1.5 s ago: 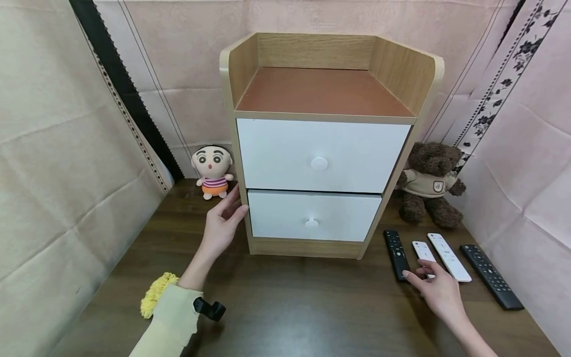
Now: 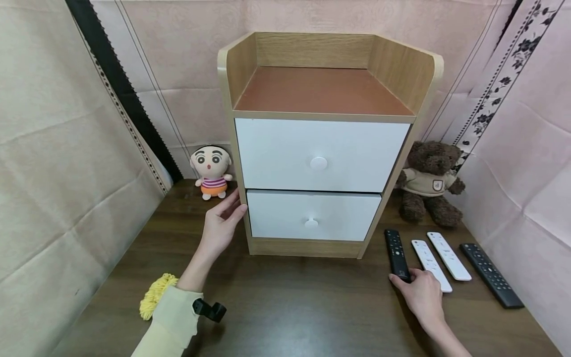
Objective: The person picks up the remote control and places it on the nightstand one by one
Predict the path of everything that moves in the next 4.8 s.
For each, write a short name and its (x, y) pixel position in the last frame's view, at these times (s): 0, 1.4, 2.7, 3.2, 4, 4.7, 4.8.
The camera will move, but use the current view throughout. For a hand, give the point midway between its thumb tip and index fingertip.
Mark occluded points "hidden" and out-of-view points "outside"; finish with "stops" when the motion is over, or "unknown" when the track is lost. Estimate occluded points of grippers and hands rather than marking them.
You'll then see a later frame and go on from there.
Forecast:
small black remote control: (397, 256) (413, 244) (451, 198) (461, 182) (402, 129) (331, 87) (324, 81)
right hand: (398, 275) (423, 263) (466, 227) (476, 215) (425, 164) (349, 117) (339, 110)

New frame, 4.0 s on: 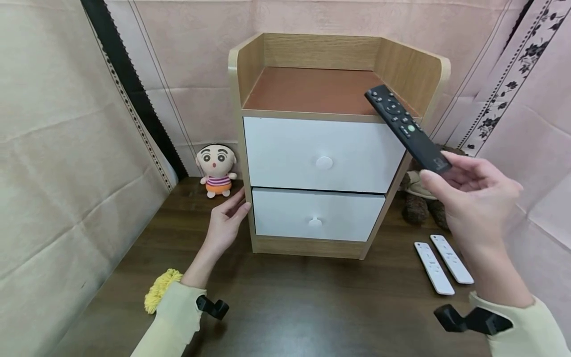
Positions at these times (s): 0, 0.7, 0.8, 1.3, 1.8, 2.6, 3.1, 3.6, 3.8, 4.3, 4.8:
small black remote control: (408, 130) (340, 87) (333, 81) (305, 71) (286, 74) (281, 85) (279, 86) (277, 88) stops
right hand: (430, 165) (355, 118) (346, 110) (313, 94) (292, 94) (279, 104) (274, 100) (273, 101) (276, 100) (322, 101) (391, 174)

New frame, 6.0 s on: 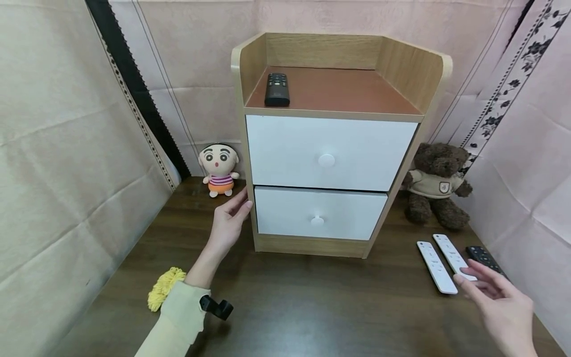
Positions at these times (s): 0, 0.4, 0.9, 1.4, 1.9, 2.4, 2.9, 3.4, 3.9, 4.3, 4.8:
white remote control: (436, 267) (436, 267) (436, 267) (436, 267) (436, 266) (436, 266) (440, 269) (441, 264) (447, 245) (457, 223) (468, 201)
right hand: (463, 267) (459, 269) (457, 279) (445, 283) (443, 281) (444, 282) (452, 283) (456, 278) (461, 262) (472, 242) (485, 224)

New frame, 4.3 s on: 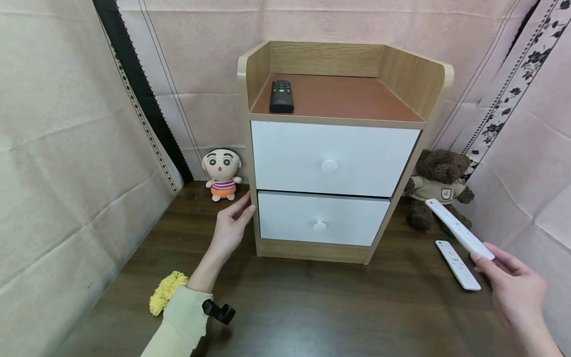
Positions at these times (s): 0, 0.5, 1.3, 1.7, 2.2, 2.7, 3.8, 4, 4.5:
white remote control: (459, 229) (470, 208) (472, 179) (438, 155) (380, 117) (352, 77) (314, 93) stops
right hand: (475, 248) (487, 230) (489, 209) (457, 184) (400, 147) (365, 101) (319, 101) (319, 101) (313, 98)

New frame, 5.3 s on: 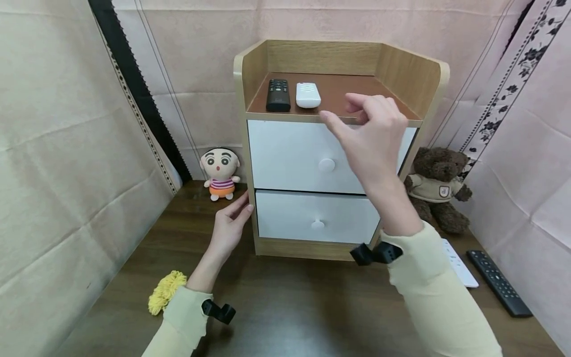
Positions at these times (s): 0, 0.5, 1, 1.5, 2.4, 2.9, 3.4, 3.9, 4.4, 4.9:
right hand: (332, 105) (411, 153) (448, 208) (468, 246) (474, 272) (471, 273) (469, 275) (467, 278) (465, 280) (470, 278)

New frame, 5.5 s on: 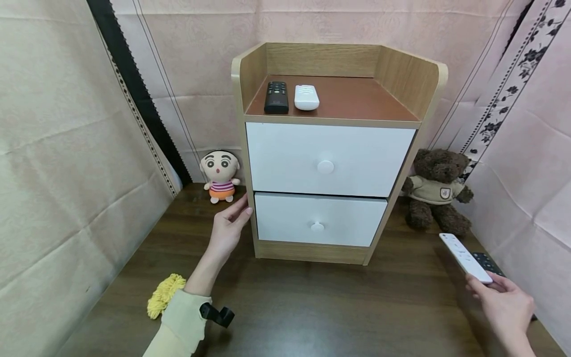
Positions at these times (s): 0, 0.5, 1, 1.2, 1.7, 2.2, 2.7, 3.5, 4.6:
white remote control: (465, 258) (459, 241) (459, 216) (462, 207) (473, 190) (481, 176) (470, 160) (394, 118) (345, 84)
right hand: (474, 275) (470, 260) (470, 238) (474, 229) (484, 215) (492, 204) (482, 194) (412, 149) (352, 98)

